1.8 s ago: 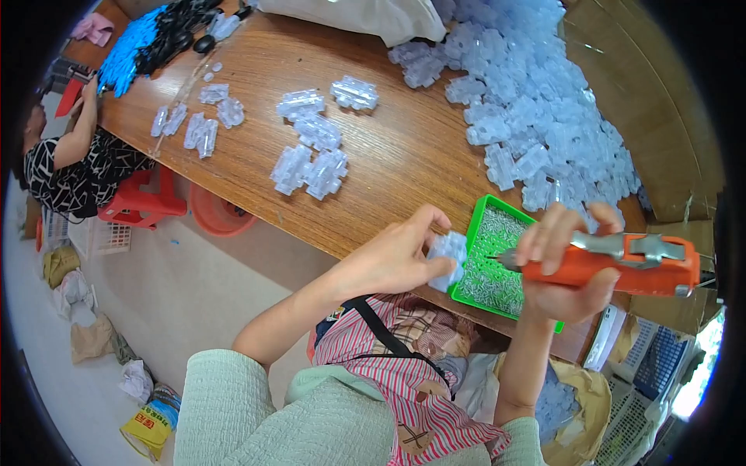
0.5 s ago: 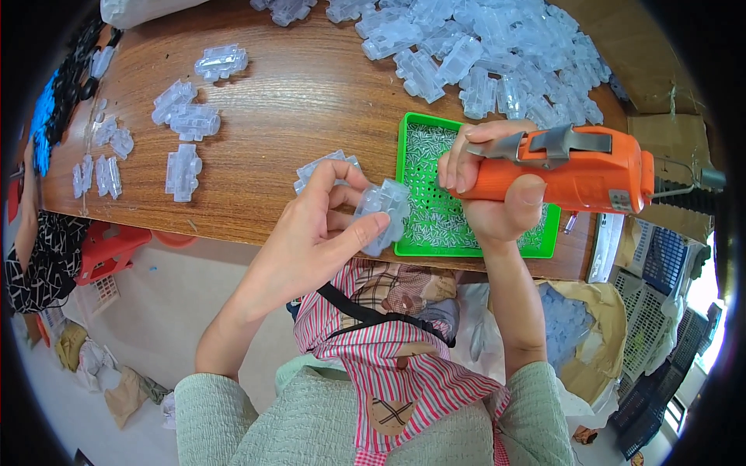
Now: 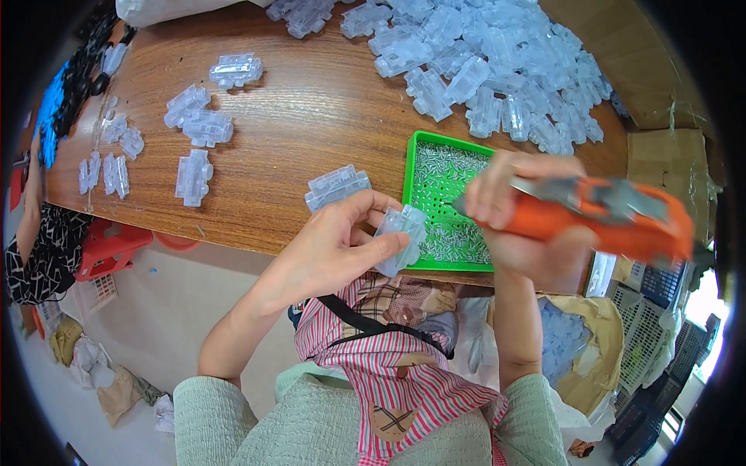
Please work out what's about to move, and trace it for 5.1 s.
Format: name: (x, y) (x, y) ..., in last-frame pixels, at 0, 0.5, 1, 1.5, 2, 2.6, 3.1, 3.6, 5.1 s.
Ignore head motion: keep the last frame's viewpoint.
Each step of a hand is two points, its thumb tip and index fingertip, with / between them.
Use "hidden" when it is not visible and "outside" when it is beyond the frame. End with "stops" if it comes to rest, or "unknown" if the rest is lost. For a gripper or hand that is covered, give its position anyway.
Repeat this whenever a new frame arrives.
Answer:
orange electric screwdriver: (589, 217) (587, 272) (608, 235) (551, 200) (594, 266) (579, 272) (605, 241) (548, 199) (618, 241)
clear plastic housing: (400, 239) (401, 236) (396, 230) (395, 234) (394, 230) (399, 231) (396, 235) (389, 227) (315, 153)
left hand: (400, 239)/(396, 215) (402, 235)/(396, 215) (398, 227)/(387, 210) (402, 245)/(388, 203) (402, 235)/(382, 200) (407, 238)/(386, 200) (411, 246)/(383, 206) (402, 232)/(382, 205) (333, 164)/(306, 138)
right hand: (599, 254)/(519, 156) (594, 355)/(489, 193) (649, 294)/(550, 184) (543, 226)/(472, 167) (641, 333)/(564, 215) (577, 315)/(465, 202) (625, 296)/(491, 188) (529, 228)/(460, 170) (668, 291)/(602, 184)

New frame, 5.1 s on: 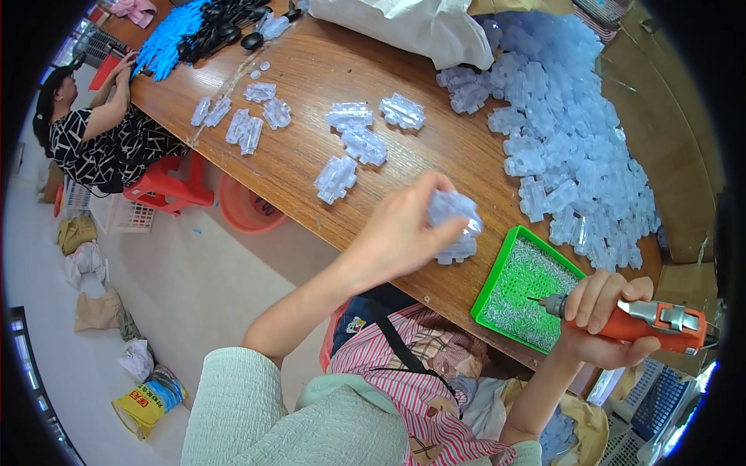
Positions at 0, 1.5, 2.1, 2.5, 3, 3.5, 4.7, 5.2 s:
orange electric screwdriver: (629, 320) (595, 294) (606, 320) (605, 314) (596, 282) (610, 305) (611, 300) (601, 295)
clear plastic housing: (452, 212) (407, 196) stops
clear plastic housing: (364, 146) (470, 305) (474, 304) (474, 302) (474, 305) (476, 301) (472, 298) (472, 296)
left hand: (463, 226)/(447, 197) (477, 303)/(476, 284) (479, 303)/(477, 285) (480, 301)/(474, 281) (479, 307)/(479, 281) (482, 299)/(481, 276) (473, 303)/(469, 274) (474, 299)/(474, 270)
right hand: (656, 354)/(628, 286) (586, 306)/(554, 254) (611, 345)/(564, 265) (614, 336)/(560, 263) (593, 294)/(558, 248) (613, 333)/(577, 265) (609, 312)/(574, 261) (593, 306)/(561, 263)

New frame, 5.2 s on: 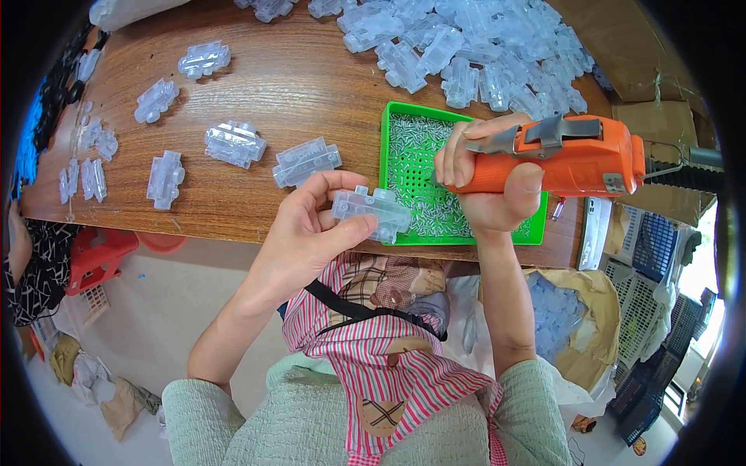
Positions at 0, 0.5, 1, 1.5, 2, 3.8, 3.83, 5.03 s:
orange electric screwdriver: (548, 157) (556, 168) (593, 273) (539, 314) (637, 270) (588, 90) (587, 89) (579, 54)
clear plastic housing: (307, 162) (307, 162) (307, 162) (307, 162) (307, 162) (307, 162) (307, 162) (363, 161)
clear plastic housing: (234, 143) (234, 143) (234, 143) (234, 143) (234, 143) (234, 143) (234, 143) (251, 132)
clear plastic housing: (372, 214) (371, 213) (376, 215) (386, 206) (362, 221) (345, 212) (343, 212) (327, 134)
left hand: (369, 220)/(358, 183) (372, 222)/(362, 188) (379, 224)/(367, 190) (384, 218)/(378, 183) (364, 230)/(349, 204) (322, 246)/(326, 176) (321, 246)/(324, 179) (247, 162)/(234, 88)
right hand: (540, 180)/(466, 128) (562, 197)/(483, 125) (561, 302)/(497, 204) (463, 311)/(430, 217) (662, 314)/(614, 180) (520, 90)/(496, 61) (509, 92)/(514, 62) (328, 179)/(347, 121)

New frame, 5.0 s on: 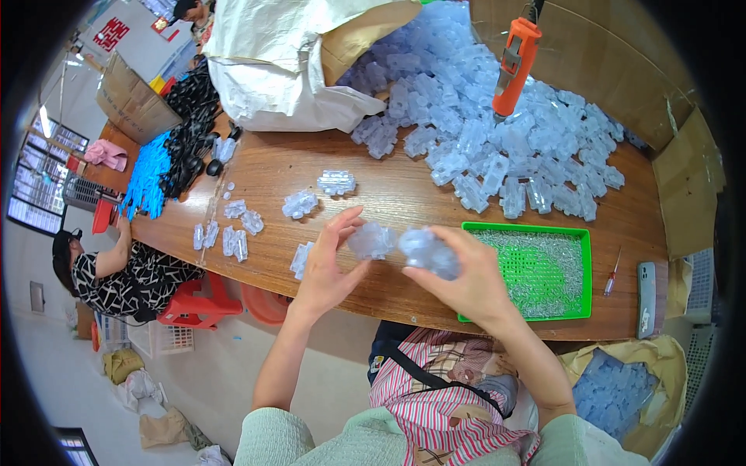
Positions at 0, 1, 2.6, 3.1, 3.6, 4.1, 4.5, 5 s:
orange electric screwdriver: (515, 66) (515, 66) (515, 66) (557, 177) (578, 220) (567, 237) (570, 239) (564, 243)
clear plastic housing: (371, 240) (579, 392) hidden hidden hidden hidden hidden hidden
clear plastic housing: (336, 182) (336, 182) (332, 185) (403, 239) (449, 263) stops
left hand: (366, 259)/(360, 211) (563, 405)/(607, 347) (333, 198)/(325, 169) (404, 261)/(400, 197) (446, 273)/(453, 251) (448, 273)/(453, 250) (451, 271)/(454, 254) (456, 270)/(458, 254)
right hand: (418, 273)/(429, 236) (611, 393)/(623, 378) (606, 298)/(605, 247) (519, 202)/(531, 151) (570, 218)/(512, 197) (577, 256)/(514, 210) (584, 265)/(515, 205) (584, 295)/(494, 197)

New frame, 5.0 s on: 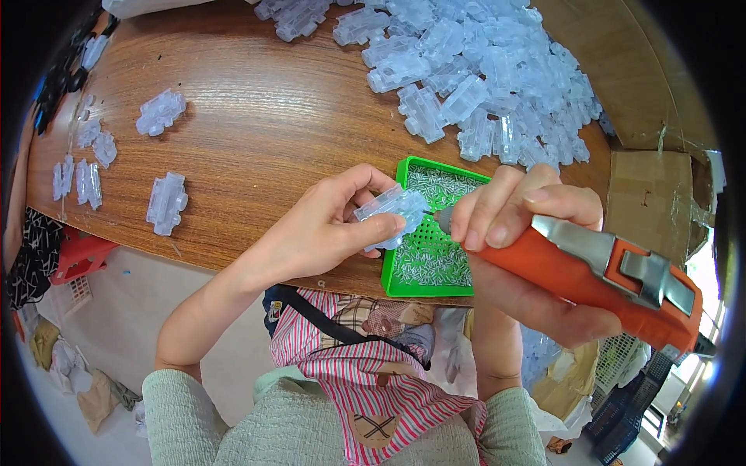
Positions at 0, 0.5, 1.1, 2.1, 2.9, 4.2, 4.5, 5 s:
orange electric screwdriver: (589, 274) (581, 290) (559, 239) (588, 298) (574, 263) (581, 343) (560, 357) (534, 362)
clear plastic housing: (390, 214) (393, 217) (394, 238) (393, 240) (393, 239) (394, 237) (394, 238) (392, 232)
left hand: (396, 226)/(397, 197) (401, 221)/(393, 199) (393, 238)/(377, 215) (396, 237)/(379, 217) (392, 237)/(379, 214) (400, 234)/(381, 211) (398, 235)/(383, 213) (401, 229)/(386, 205)
right hand: (601, 366)/(554, 189) (596, 366)/(541, 200) (581, 297)/(513, 187) (600, 371)/(538, 228) (596, 316)/(524, 202) (600, 407)/(549, 291) (549, 413)/(479, 275) (506, 422)/(435, 275)

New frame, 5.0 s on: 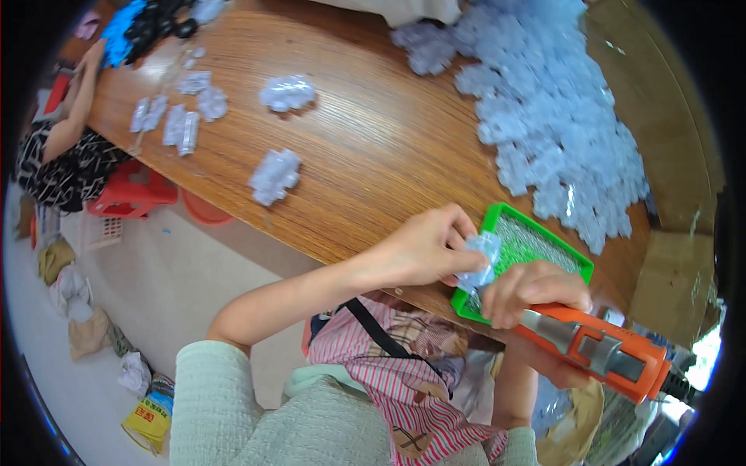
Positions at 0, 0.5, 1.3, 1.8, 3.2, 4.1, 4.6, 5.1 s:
orange electric screwdriver: (589, 347) (640, 292) (603, 298) (600, 299) (617, 351) (611, 347) (598, 299) (610, 330)
clear plastic housing: (478, 261) (407, 193) stops
clear plastic housing: (287, 93) (347, 148) (458, 270) (467, 277) (469, 268) (473, 264) (463, 257) (477, 279)
left hand: (479, 262)/(468, 239) (358, 113)/(349, 86) (466, 237)/(451, 268) (470, 294)/(458, 271) (460, 293)/(474, 228) (468, 285)/(479, 228) (448, 271)/(430, 260) (469, 277)/(456, 277)
right hand: (551, 415)/(527, 289) (631, 299)/(624, 241) (615, 320)/(565, 255) (617, 321)/(568, 248) (617, 423)/(600, 321) (602, 413)/(580, 318) (614, 334)/(570, 260) (623, 391)/(603, 295)

